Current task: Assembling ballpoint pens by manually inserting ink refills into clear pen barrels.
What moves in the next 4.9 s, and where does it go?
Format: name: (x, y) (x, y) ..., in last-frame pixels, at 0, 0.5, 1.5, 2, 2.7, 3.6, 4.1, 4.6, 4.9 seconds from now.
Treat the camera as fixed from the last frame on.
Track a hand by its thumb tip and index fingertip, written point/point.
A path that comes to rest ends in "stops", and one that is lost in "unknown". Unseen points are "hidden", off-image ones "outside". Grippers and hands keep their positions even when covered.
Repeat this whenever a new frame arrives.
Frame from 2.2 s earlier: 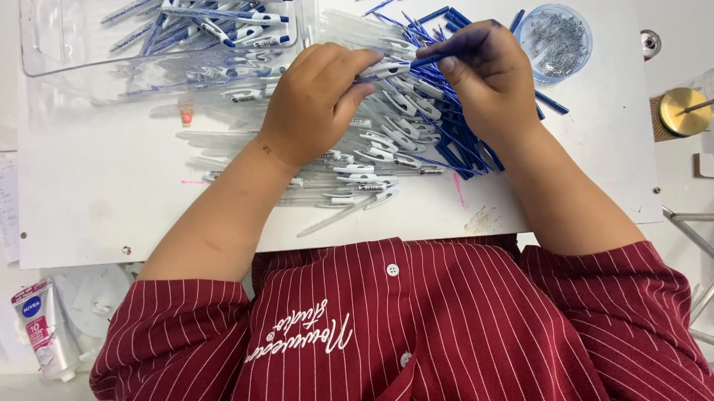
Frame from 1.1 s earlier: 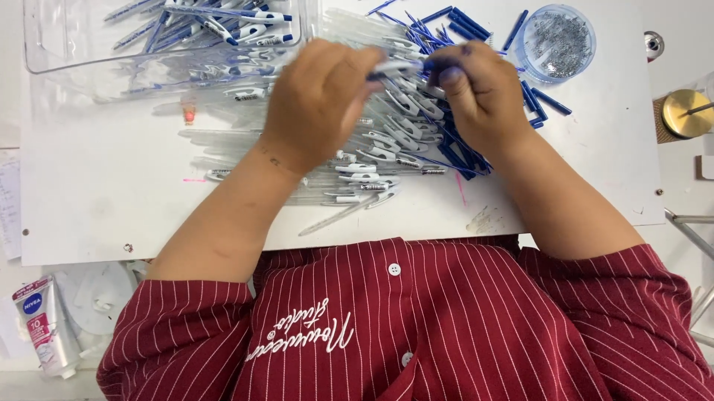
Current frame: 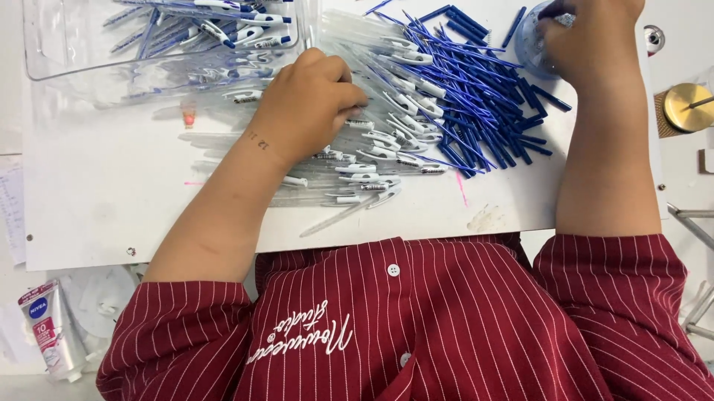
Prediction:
clear pen barrel with white clip: hidden hidden (397, 74) (397, 74) (386, 50) stops
round blue tub of springs: (542, 41) (542, 41) (542, 41) (542, 41) (542, 41) (542, 41) (542, 41) (542, 41) (563, 43)
thin blue ink refill: hidden hidden hidden hidden (456, 31) (490, 9) (480, 12) (384, 52) (382, 56)
left hand: (354, 109)/(361, 104) (344, 95)/(361, 87) (364, 87)/(374, 77) (362, 88)/(372, 75) (354, 71)/(359, 68) stops
right hand: (545, 22)/(548, 14) (542, 25)/(549, 21) (456, 60)/(457, 53) (450, 67)/(453, 53) (452, 36)/(457, 30) outside/(577, 2) outside/(568, 10) (513, 17)/outside (535, 38)/(522, 10)

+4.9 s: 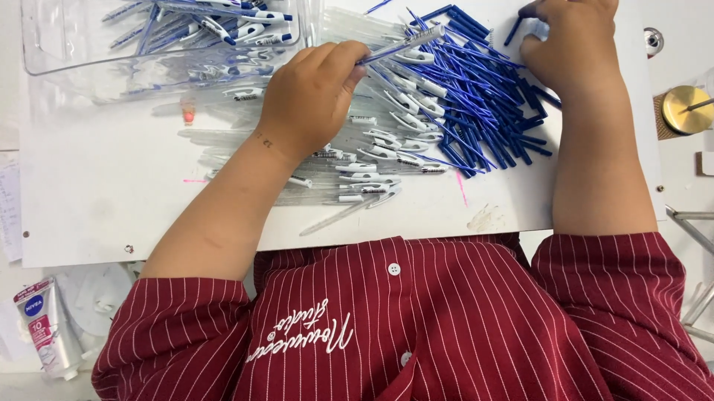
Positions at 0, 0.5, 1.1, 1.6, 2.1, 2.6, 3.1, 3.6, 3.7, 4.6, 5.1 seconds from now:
clear pen barrel with white clip: (390, 50) (393, 55) (394, 59) (394, 60) (399, 77) (404, 76) (397, 36) hidden hidden hidden hidden
round blue tub of springs: (569, 40) (583, 43) stops
thin blue ink refill: (385, 53) (384, 60) (385, 63) (385, 63) (392, 80) (396, 78) (391, 39) hidden hidden hidden hidden
dark blue pen plunger: (514, 29) (511, 29) (466, 42) (461, 47) (454, 71) (463, 63) hidden hidden hidden hidden hidden
left hand: (359, 70)/(362, 61) (360, 74)/(364, 65) (363, 76)/(366, 63) (361, 76)/(366, 62) (372, 88)/(377, 78) (376, 91)/(380, 81) (357, 55)/(357, 39) (348, 55)/(359, 43) (348, 67)/(368, 53) (345, 62)/(357, 90) (368, 71)/(385, 87)
right hand: (537, 38)/(524, 10) (520, 28)/(519, 19) (473, 40)/(474, 38) (468, 40)/(470, 38) (456, 66)/(441, 55) (471, 59)/(468, 61) (500, 29)/(474, 27) outside/(498, 8) (508, 7)/(491, 12) (414, 319)/(410, 299) (357, 269)/(364, 265)

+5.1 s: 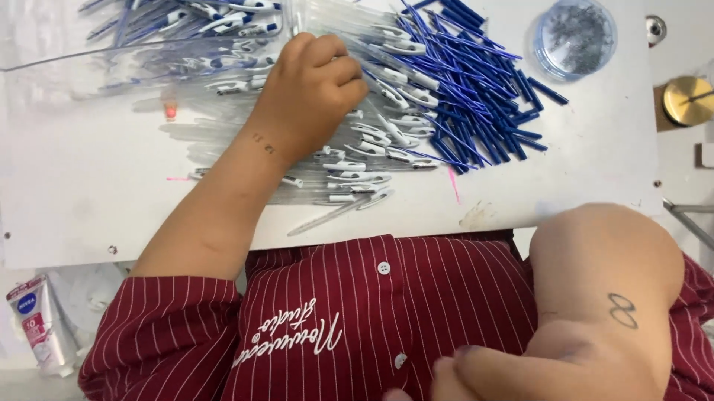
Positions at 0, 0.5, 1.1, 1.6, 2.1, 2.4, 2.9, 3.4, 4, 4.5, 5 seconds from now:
clear pen barrel with white clip: hidden hidden (342, 64) (343, 66) (346, 67) (347, 69) (347, 66) (352, 70) (355, 77) (340, 57) (339, 57)
left hand: (335, 77)/(353, 92) (300, 80)/(322, 88) (287, 82)/(326, 63) (292, 81)/(319, 61) (297, 83)/(326, 61) (314, 84)/(329, 65) (315, 84)/(332, 66) (309, 93)/(338, 72) (304, 99)/(342, 77) (305, 80)/(323, 63) (302, 84)/(324, 63)
right hand: (332, 281)/(340, 277) (342, 223)/(347, 227) (527, 37)/(548, 38) (560, 48)/(574, 47) (548, 34)/(544, 26) (523, 45)/(555, 56) (503, 5)/(492, 7) (421, 65)/(408, 56) (419, 69)/(404, 41) (427, 85)/(429, 64) (453, 54)/(451, 48)

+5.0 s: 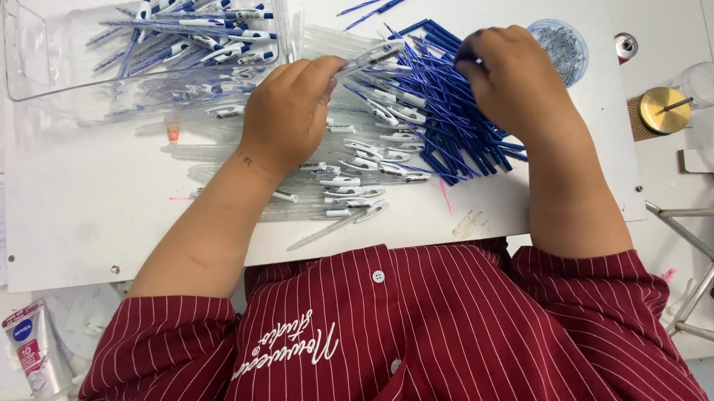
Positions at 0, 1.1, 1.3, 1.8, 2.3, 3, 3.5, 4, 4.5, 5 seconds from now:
clear pen barrel with white clip: (357, 63) (368, 80) (365, 77) (353, 56) (350, 58) (356, 60) (362, 68) (367, 77) (362, 70) (365, 75)
thin blue ink refill: hidden (431, 66) (361, 80) (346, 62) (345, 63) (349, 65) (355, 74) (361, 82) stops
dark blue pen plunger: hidden hidden hidden hidden (458, 47) (454, 46) (436, 44) (420, 58) (428, 53) (425, 61)
left hand: (321, 87)/(343, 68) (329, 99)/(354, 80) (332, 95)/(352, 77) (322, 77)/(333, 67) (324, 76)/(333, 70) (329, 80)/(337, 71) (323, 90)/(346, 73) (335, 93)/(355, 78) (327, 88)/(346, 73) (330, 91)/(348, 79)
right hand: (465, 65)/(463, 59) (463, 51)/(461, 50) (476, 53)/(461, 14) (452, 43)/(453, 29) (454, 58)/(462, 46) (465, 48)/(464, 46) (468, 39)/(458, 35) (449, 51)/(443, 48) (460, 47)/(450, 43) (442, 59)/(434, 54)

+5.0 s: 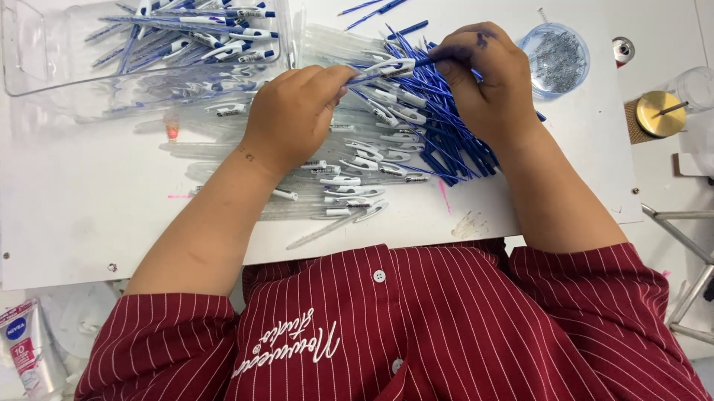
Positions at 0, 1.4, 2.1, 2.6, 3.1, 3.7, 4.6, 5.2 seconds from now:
clear pen barrel with white clip: (366, 75) (379, 84) (226, 13) hidden hidden hidden hidden hidden
clear pen barrel with white clip: hidden hidden hidden hidden hidden (366, 99) (339, 74) (344, 83)
dark blue pen plunger: (426, 61) (429, 79) hidden hidden hidden hidden hidden hidden
left hand: (331, 90)/(350, 78) (351, 95)/(362, 86) (231, 27)/(238, 23) (363, 129)/(346, 110) (348, 125)/(337, 127) (363, 102)/(357, 98) (343, 81)/(341, 60) (353, 89)/(354, 67)
right hand: (443, 60)/(435, 54) (434, 71)/(426, 89) (555, 18)/(550, 23) (544, 23)/(549, 17) (508, 32)/(518, 28) (411, 90)/(406, 82) (450, 41)/(452, 24) (417, 71)/(418, 47)

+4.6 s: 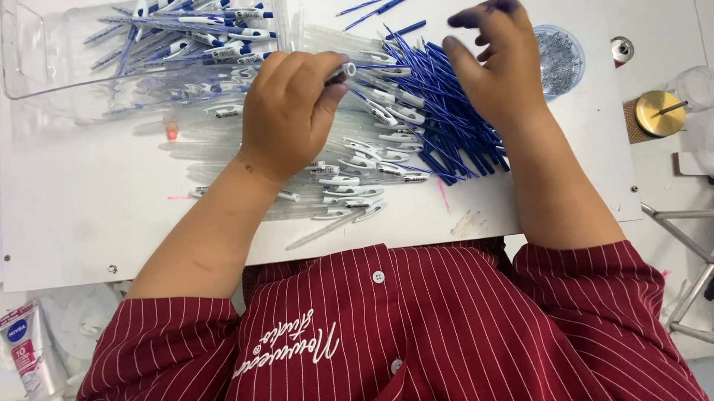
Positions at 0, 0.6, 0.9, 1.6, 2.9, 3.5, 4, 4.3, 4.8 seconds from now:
clear pen barrel with white clip: (338, 75) (344, 84) (343, 83) (340, 81) (344, 77) (343, 79) (349, 80) (356, 89) (360, 95)
thin blue ink refill: hidden (389, 67) (386, 67) (433, 46) (343, 81) (340, 84) (345, 86) (352, 94) (354, 100)
dark blue pen plunger: hidden hidden hidden hidden hidden (468, 48) (405, 65) (405, 77) (403, 87)
left hand: (342, 82)/(340, 61) (352, 90)/(353, 68) (352, 90)/(353, 65) (349, 87)/(350, 64) (341, 91)/(349, 60) (347, 89)/(346, 54) (349, 95)/(353, 70) (354, 102)/(360, 80) (360, 108)/(365, 85)
right hand: (449, 41)/(451, 24) (416, 72)/(417, 48) (407, 68)/(407, 59) (503, 22)/(492, 18) (465, 61)/(461, 59) (466, 48)/(467, 47) (427, 68)/(420, 60) (420, 72)/(415, 68) (405, 88)/(403, 71)

